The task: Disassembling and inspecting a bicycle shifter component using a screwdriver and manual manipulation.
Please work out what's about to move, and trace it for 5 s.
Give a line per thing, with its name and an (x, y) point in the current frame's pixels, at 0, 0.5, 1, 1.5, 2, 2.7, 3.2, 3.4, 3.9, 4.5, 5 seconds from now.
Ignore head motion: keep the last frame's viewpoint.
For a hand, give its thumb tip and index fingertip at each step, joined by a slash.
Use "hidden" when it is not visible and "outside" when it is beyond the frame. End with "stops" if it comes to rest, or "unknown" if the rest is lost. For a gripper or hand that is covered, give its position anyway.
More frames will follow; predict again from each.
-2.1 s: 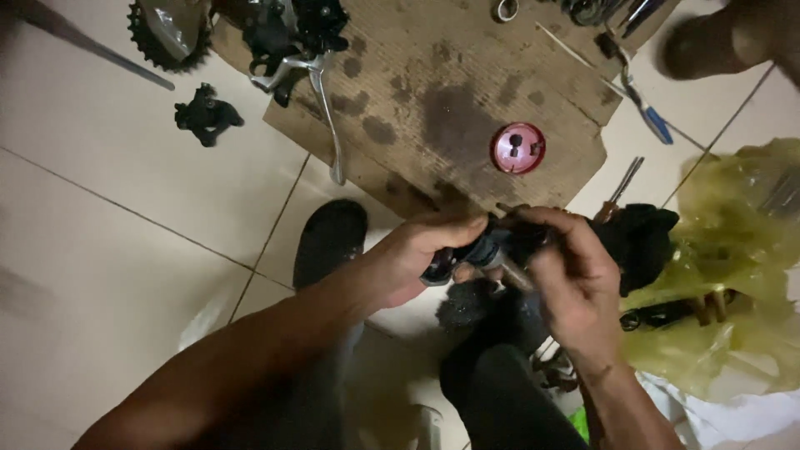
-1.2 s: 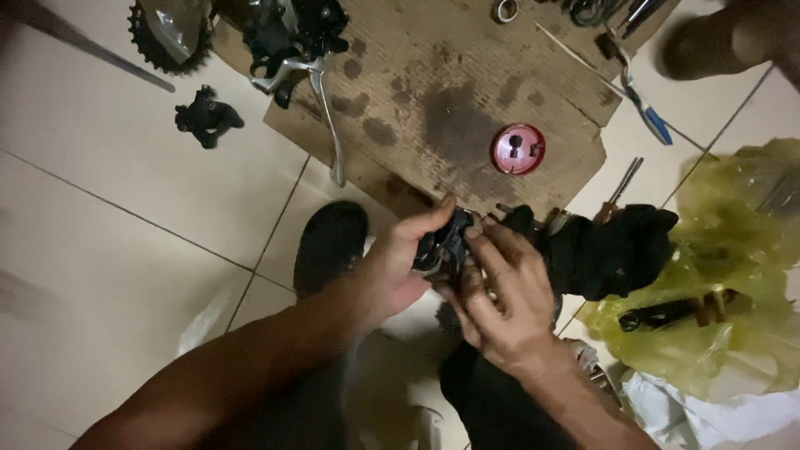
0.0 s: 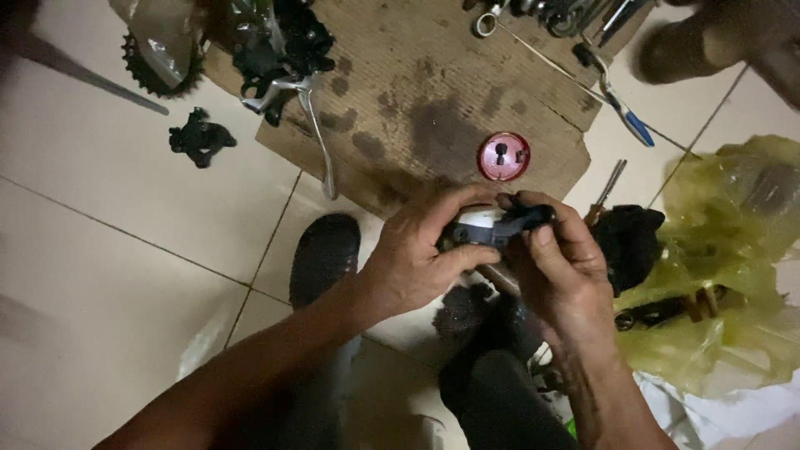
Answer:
black and silver bicycle shifter: (488, 226) (501, 222) (474, 237) (442, 232) (428, 219) (420, 223) (411, 225) (412, 227) (422, 201) (437, 213) (449, 217)
small black barrel adjuster: (501, 151) (501, 151) (501, 151) (501, 151) (501, 151) (501, 154) (503, 155) (505, 155) (482, 186) (480, 212) (502, 219)
left hand: (498, 251)/(491, 187) (491, 237)/(500, 186) (487, 266)/(486, 207) (444, 244)/(444, 228) (425, 205)/(440, 204) (422, 225)/(431, 219) (443, 210)/(429, 230) (445, 221)/(435, 220) (476, 185)/(456, 184) (477, 208)/(467, 203) (495, 214)/(494, 206)
right hand: (533, 227)/(521, 197) (538, 229)/(531, 199) (495, 240)/(499, 219) (472, 256)/(469, 245) (492, 230)/(495, 229) (502, 165)/(514, 160) (506, 169)/(517, 165) (512, 167)/(518, 162) (484, 200)/(487, 188) (487, 223)/(484, 213) (495, 237)/(504, 213)

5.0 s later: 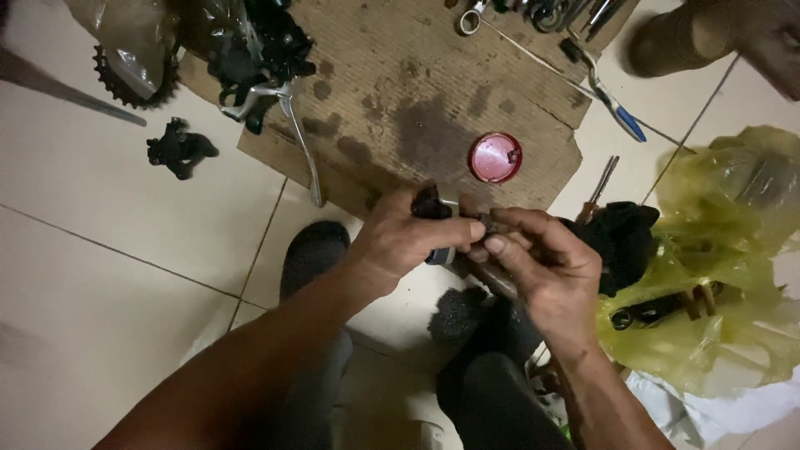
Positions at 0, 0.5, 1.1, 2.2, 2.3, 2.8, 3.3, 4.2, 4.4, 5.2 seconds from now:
black and silver bicycle shifter: (435, 225) (431, 245) (428, 244) (434, 255) (434, 256) (432, 255) (436, 255) (439, 267) (441, 271) (434, 278)
small black barrel adjuster: (489, 226) (484, 239) (481, 236) (485, 244) (484, 244) (487, 248) (490, 254) (490, 266) (494, 271) (488, 267)
left hand: (482, 221)/(481, 212) (470, 237)/(478, 233) (471, 233)/(477, 226) (476, 237)/(481, 237) (474, 235)/(482, 231) (481, 246)/(485, 234) (484, 247)/(484, 232) (485, 267)/(481, 254) (487, 278)/(486, 265) (483, 264)/(483, 264)
right hand: (483, 244)/(491, 219) (480, 253)/(483, 230) (487, 242)/(487, 238) (488, 253)/(495, 230) (487, 249)/(493, 236) (505, 248)/(501, 236) (513, 252)/(508, 246) (499, 264)/(503, 269) (480, 276)/(485, 244) (498, 261)/(491, 255)

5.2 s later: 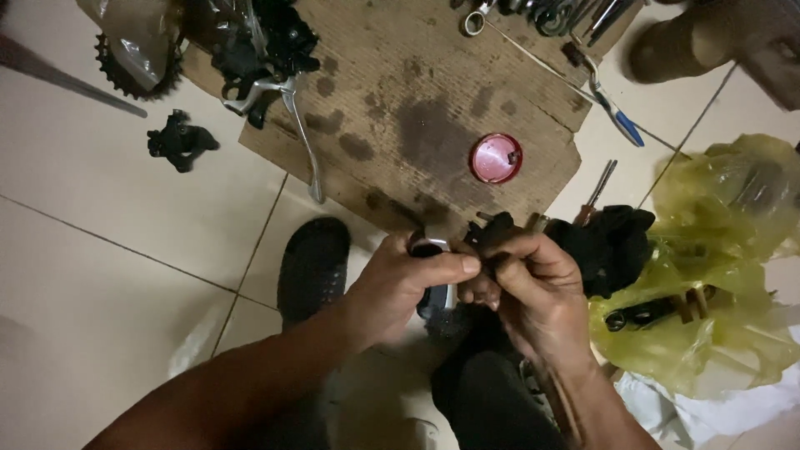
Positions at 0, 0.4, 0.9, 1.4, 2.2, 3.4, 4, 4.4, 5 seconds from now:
black and silver bicycle shifter: (434, 275) (430, 265) (437, 261) (442, 228) (444, 246) (449, 233) (468, 239) (458, 239) (453, 242)
left hand: (482, 262)/(482, 262) (478, 258)/(477, 262) (462, 246)/(470, 256) (458, 230)/(467, 218) (459, 234)/(472, 235) (472, 250)/(452, 205) (456, 220)/(457, 206) (456, 229)/(457, 214) (461, 265)/(469, 229)
right hand: (497, 260)/(491, 254) (493, 271)/(487, 253) (509, 275)/(498, 259) (504, 274)/(494, 255) (492, 266)/(492, 247) (508, 260)/(497, 248) (510, 264)/(498, 250) (501, 267)/(490, 252) (500, 266)/(487, 256)

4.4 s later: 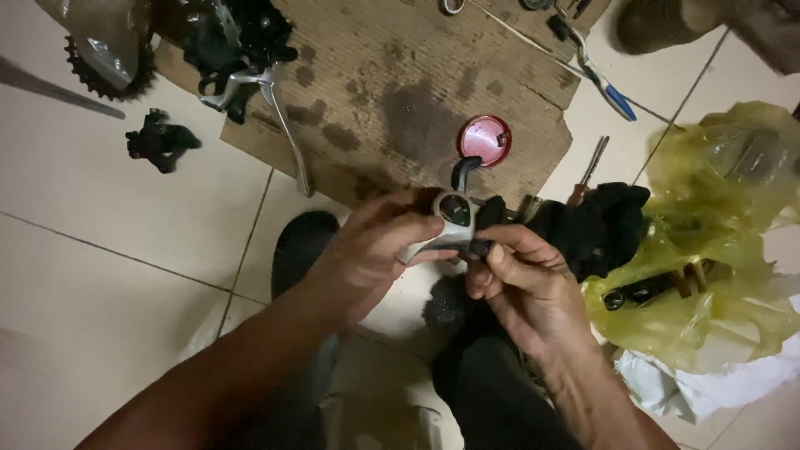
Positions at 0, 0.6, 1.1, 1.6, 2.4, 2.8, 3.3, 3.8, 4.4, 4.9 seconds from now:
black and silver bicycle shifter: (445, 225) (440, 228) (428, 228) (423, 227) (431, 223) (431, 234) (429, 233) (432, 238) (430, 243) (442, 241)
small black barrel adjuster: (479, 247) (478, 249) (471, 253) (465, 247) (483, 250) (474, 249) (475, 249) (467, 256) (465, 262) (486, 258)
left hand: (442, 215)/(444, 199) (449, 252)/(457, 215) (470, 264)/(448, 209) (460, 253)/(443, 207) (469, 241)/(448, 236) (439, 199)/(462, 214) (430, 200)/(473, 215) (436, 214)/(456, 229) (439, 227)/(444, 246) (454, 283)/(469, 215)
right hand: (493, 251)/(480, 237) (493, 251)/(479, 241) (487, 261)/(473, 245) (474, 260)/(470, 241) (488, 263)/(483, 240) (488, 259)/(485, 238) (491, 261)/(486, 237) (472, 267)/(468, 248) (471, 275)/(466, 256) (498, 263)/(491, 246)

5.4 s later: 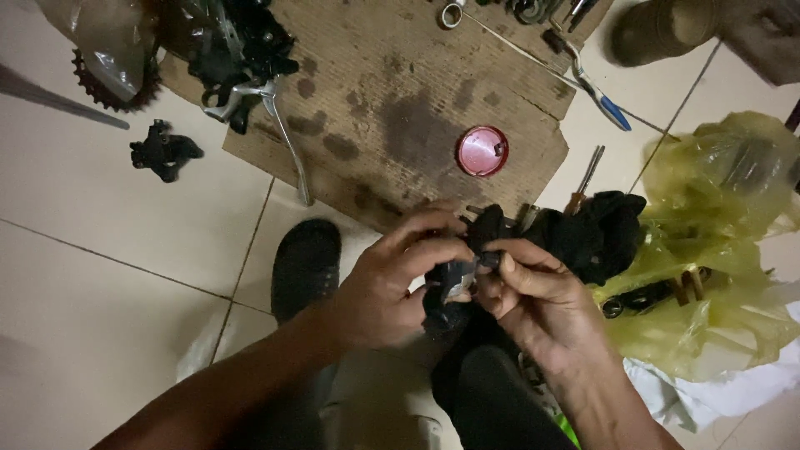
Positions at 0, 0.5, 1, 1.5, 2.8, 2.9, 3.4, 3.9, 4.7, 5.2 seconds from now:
black and silver bicycle shifter: (450, 278) (447, 276) (442, 265) (444, 256) (432, 234) (429, 239) (426, 222) (432, 227) (433, 232) (437, 232)
small black barrel adjuster: (490, 259) (481, 261) (480, 252) (486, 253) (470, 256) (466, 260) (466, 255) (473, 254) (474, 260) (480, 261)
left hand: (461, 285)/(469, 254) (444, 279)/(461, 258) (422, 253)/(457, 238) (443, 260)/(464, 238) (432, 241)/(448, 177) (431, 240)/(454, 182) (451, 249)/(437, 166) (457, 259)/(432, 170) (461, 265)/(447, 174) (462, 264)/(443, 168)
right hand: (504, 265)/(489, 248) (493, 266)/(479, 248) (491, 258)/(481, 243) (497, 261)/(495, 240) (476, 269)/(471, 253) (471, 273)/(465, 257) (472, 267)/(476, 245) (479, 267)/(481, 246) (481, 273)/(477, 249) (483, 274)/(484, 253)

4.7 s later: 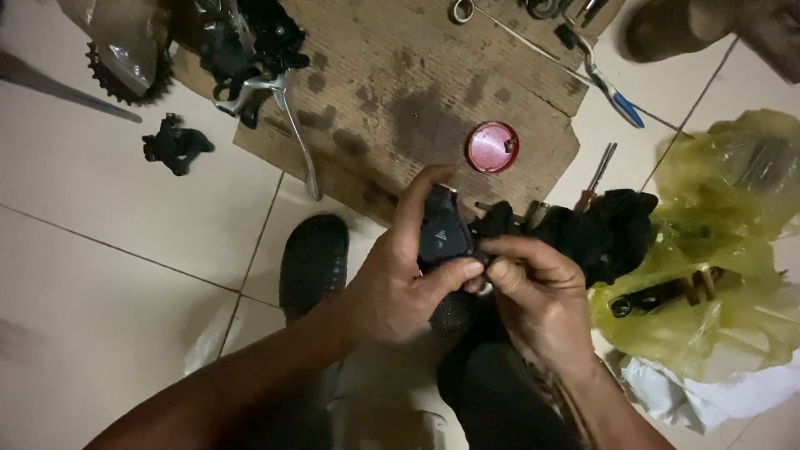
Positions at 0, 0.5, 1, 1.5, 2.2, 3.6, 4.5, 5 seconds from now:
black and silver bicycle shifter: (444, 230) (447, 230) (442, 232) (442, 235) (434, 242) stops
left hand: (472, 264)/(458, 172) (472, 263)/(454, 165) (471, 264)/(451, 169) (449, 239)/(450, 170) (449, 232)/(463, 202) (454, 248)/(463, 212) (455, 249)/(451, 211) (445, 239)/(443, 207)

